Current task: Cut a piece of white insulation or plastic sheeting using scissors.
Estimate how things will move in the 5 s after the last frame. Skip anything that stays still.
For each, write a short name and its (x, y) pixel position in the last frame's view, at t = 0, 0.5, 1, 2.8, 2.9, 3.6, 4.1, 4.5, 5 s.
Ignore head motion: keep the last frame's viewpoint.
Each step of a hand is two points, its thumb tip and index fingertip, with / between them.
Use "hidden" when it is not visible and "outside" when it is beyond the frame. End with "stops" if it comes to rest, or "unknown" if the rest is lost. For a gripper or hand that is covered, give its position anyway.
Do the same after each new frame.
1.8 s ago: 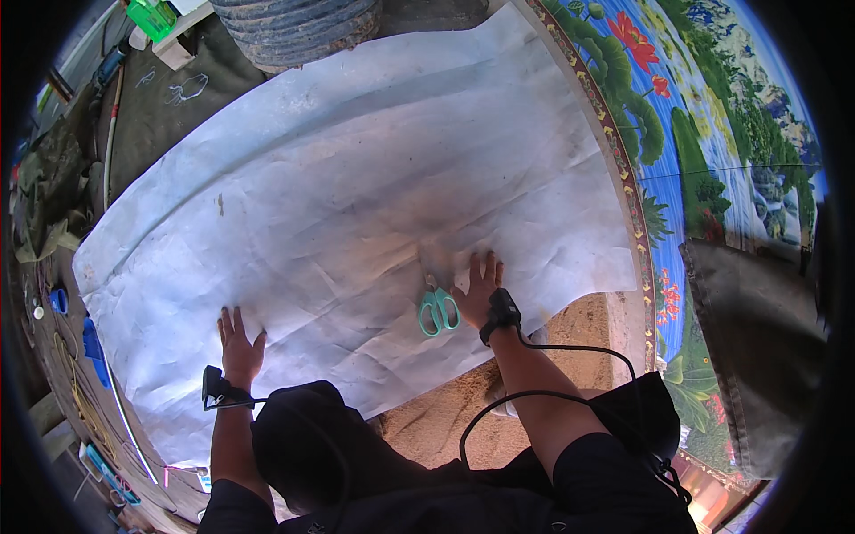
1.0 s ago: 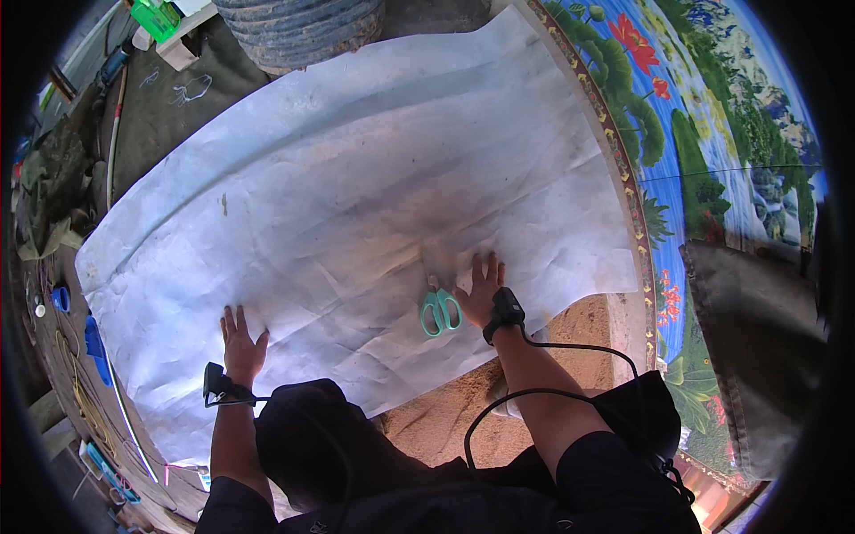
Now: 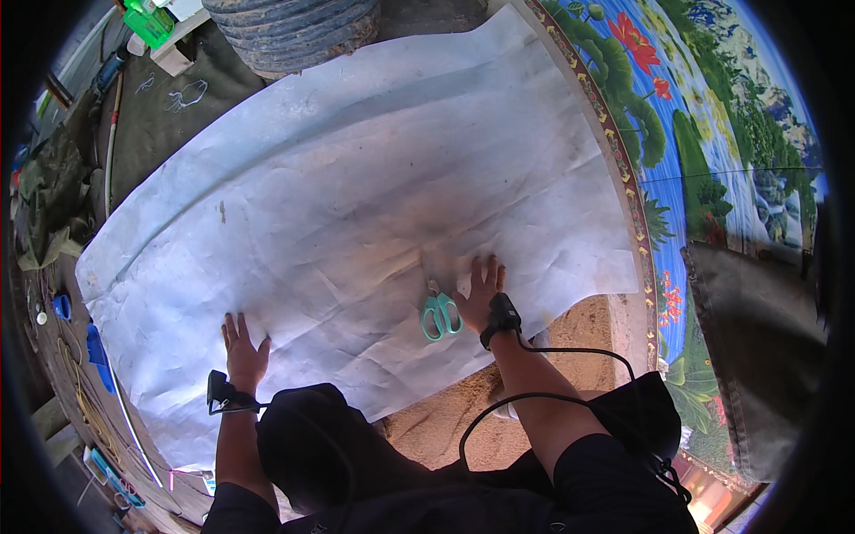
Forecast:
right hand: (457, 294)/(478, 259) (457, 293)/(479, 258) (472, 277)/(487, 250) (478, 64)/(489, 43) (482, 62)/(493, 43) (481, 223)/(508, 192) (491, 202)/(510, 181) (439, 354)/(463, 332) outside

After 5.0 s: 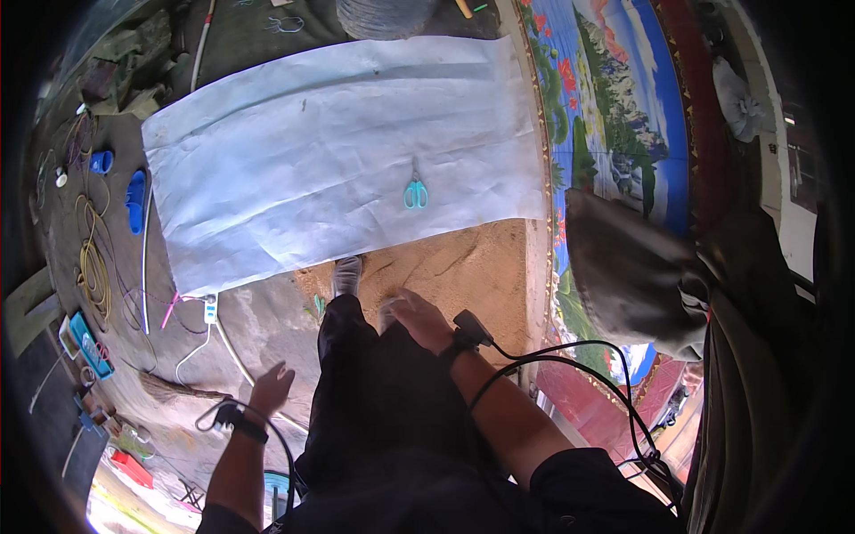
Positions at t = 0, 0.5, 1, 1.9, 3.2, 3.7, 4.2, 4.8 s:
red-handled scissors: hidden (102, 352) (102, 352) (102, 352) (102, 352) (102, 352) (102, 352) (121, 349)
left hand: (292, 373)/(283, 363) (334, 457)/(333, 455) (321, 469)/(326, 467) (267, 480)/(274, 472) (188, 483)/(195, 477) (138, 467)/(146, 464) (104, 421)/(105, 418) (119, 363)/(121, 363)
right hand: (393, 309)/(401, 290) (425, 389)/(433, 370) (403, 408)/(410, 393) (311, 427)/(320, 413) (137, 376)/(146, 368) (78, 377)/(84, 371) (82, 393)/(86, 387) (91, 390)/(95, 386)

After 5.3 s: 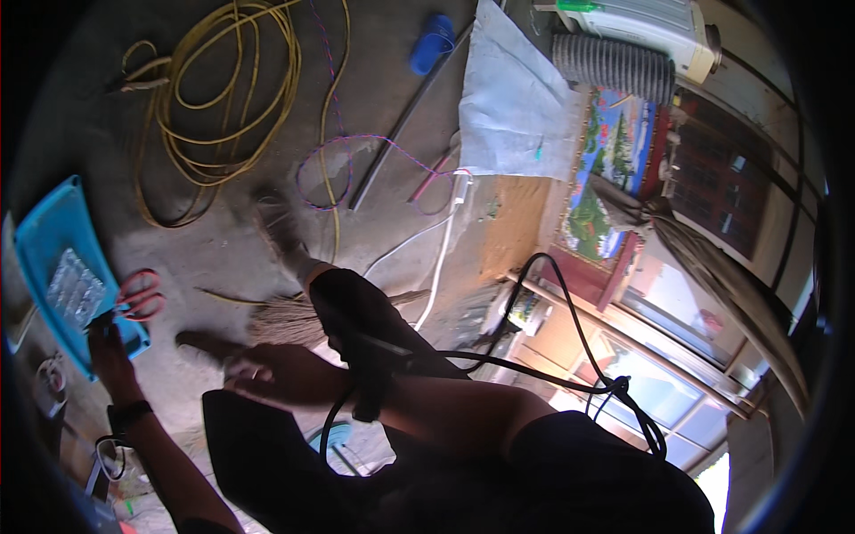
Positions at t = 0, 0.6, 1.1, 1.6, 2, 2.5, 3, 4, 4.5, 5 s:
red-handled scissors: (132, 300) (608, 403) (717, 287) (723, 93) outside outside (615, 13) (609, 20) (612, 58) (633, 90)
left hand: (110, 326)/(106, 316) (601, 338)/(551, 325) (725, 319)/(696, 306) (749, 152)/(726, 129) (661, 17)/outside (634, 34)/(625, 23) (636, 38)/(632, 32) (620, 31)/(616, 27) (626, 62)/(616, 53) (650, 100)/(640, 95)
right hand: (242, 389)/(237, 371) (538, 408)/(548, 399) (713, 267)/(698, 257) (646, 225)/(614, 211) (643, 228)/(625, 225) (639, 188)/(621, 185) (629, 169)/(615, 169) (651, 123)/(644, 123) (646, 131)/(641, 129) (640, 155)/(636, 155)

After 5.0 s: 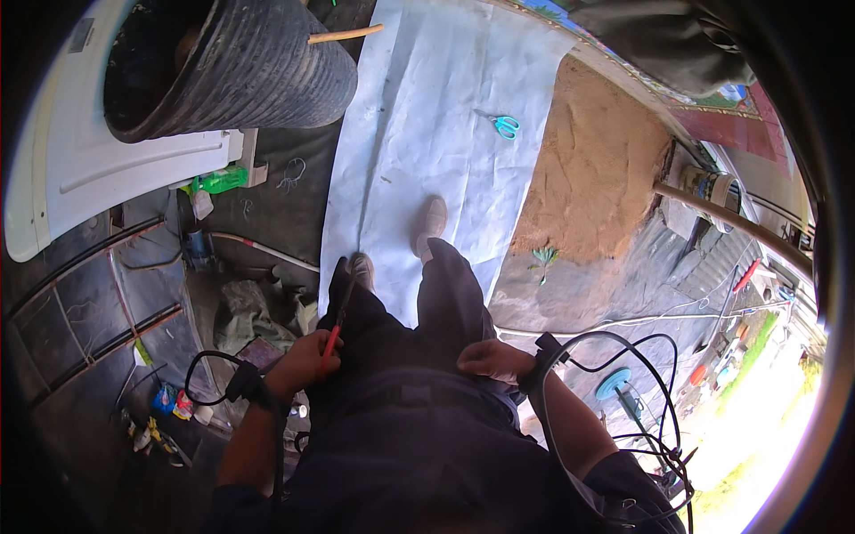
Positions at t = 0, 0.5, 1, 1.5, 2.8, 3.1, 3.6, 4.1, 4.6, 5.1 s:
red-handled scissors: (335, 332) (332, 329) (290, 279) (295, 284) (382, 107) (378, 107) (383, 101) (380, 97) stops
left hand: (338, 364)/(339, 347) (333, 359)/(341, 339) (283, 308)/(298, 296) (290, 313)/(306, 306) (394, 112)/(396, 112) (388, 113)/(390, 115) (396, 109)/(397, 108) (392, 101)/(392, 102) stops
right hand: (462, 369)/(460, 370) (461, 350)/(459, 354) (393, 322)/(398, 335) (319, 296)/(319, 297) (379, 67)/(370, 62) (361, 53)/(357, 52) (365, 58)/(362, 59) stops

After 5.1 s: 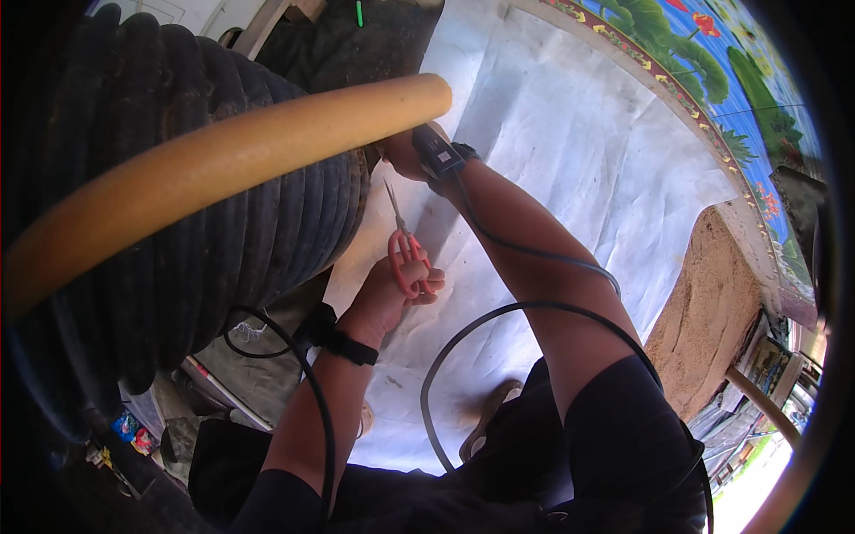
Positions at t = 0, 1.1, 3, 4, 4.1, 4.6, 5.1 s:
large white sheet: (542, 203) (542, 203) (544, 220) (546, 217) (546, 216) (546, 210) (545, 209)
red-handled scissors: (405, 243) (390, 248) (417, 243) (428, 217) (427, 216) (427, 205) (429, 205)
left hand: (425, 265)/(429, 258) (412, 270)/(415, 262) (440, 261)/(446, 263) (443, 233)/(459, 237) (442, 230)/(458, 234) (441, 214)/(449, 216) (449, 211)/(461, 209)
right hand: (395, 150)/(388, 150) (404, 132)/(390, 131) (428, 157)/(419, 157) (437, 164)/(425, 161) stops

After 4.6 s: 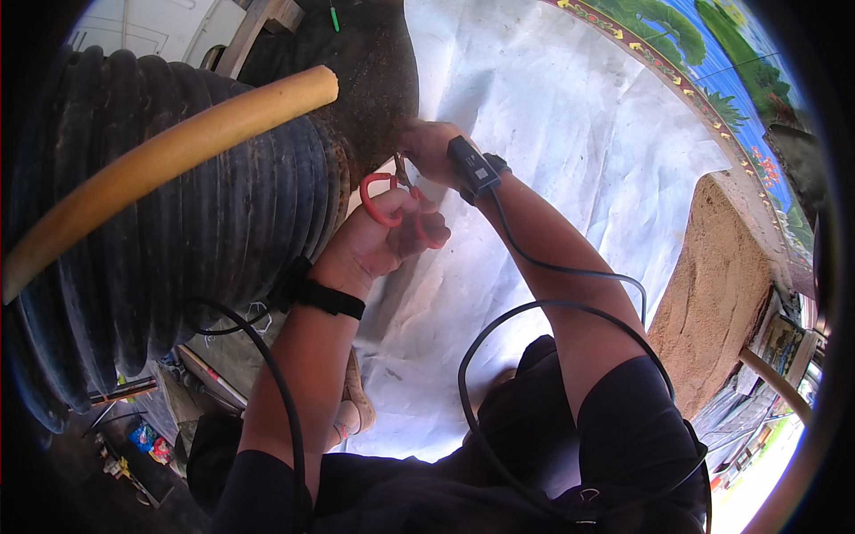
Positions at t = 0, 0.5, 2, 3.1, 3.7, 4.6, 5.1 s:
large white sheet: (534, 194) (534, 193) (481, 312) (481, 312) (481, 312) (436, 334) (459, 413)
red-handled scissors: (402, 194) (403, 193) (418, 442) (246, 506) (178, 429) (168, 422) (189, 417)
left hand: (415, 201)/(425, 203) (423, 198)/(435, 195) (412, 470)/(410, 448) (234, 521)/(237, 507) (184, 451)/(195, 435) (171, 440)/(179, 420) (192, 433)/(196, 415)
right hand: (417, 153)/(407, 153) (416, 152)/(407, 152) (415, 409)/(398, 403) outside/(368, 532) (312, 441)/(298, 427) (315, 411)/(314, 402) (349, 521)/(357, 510)

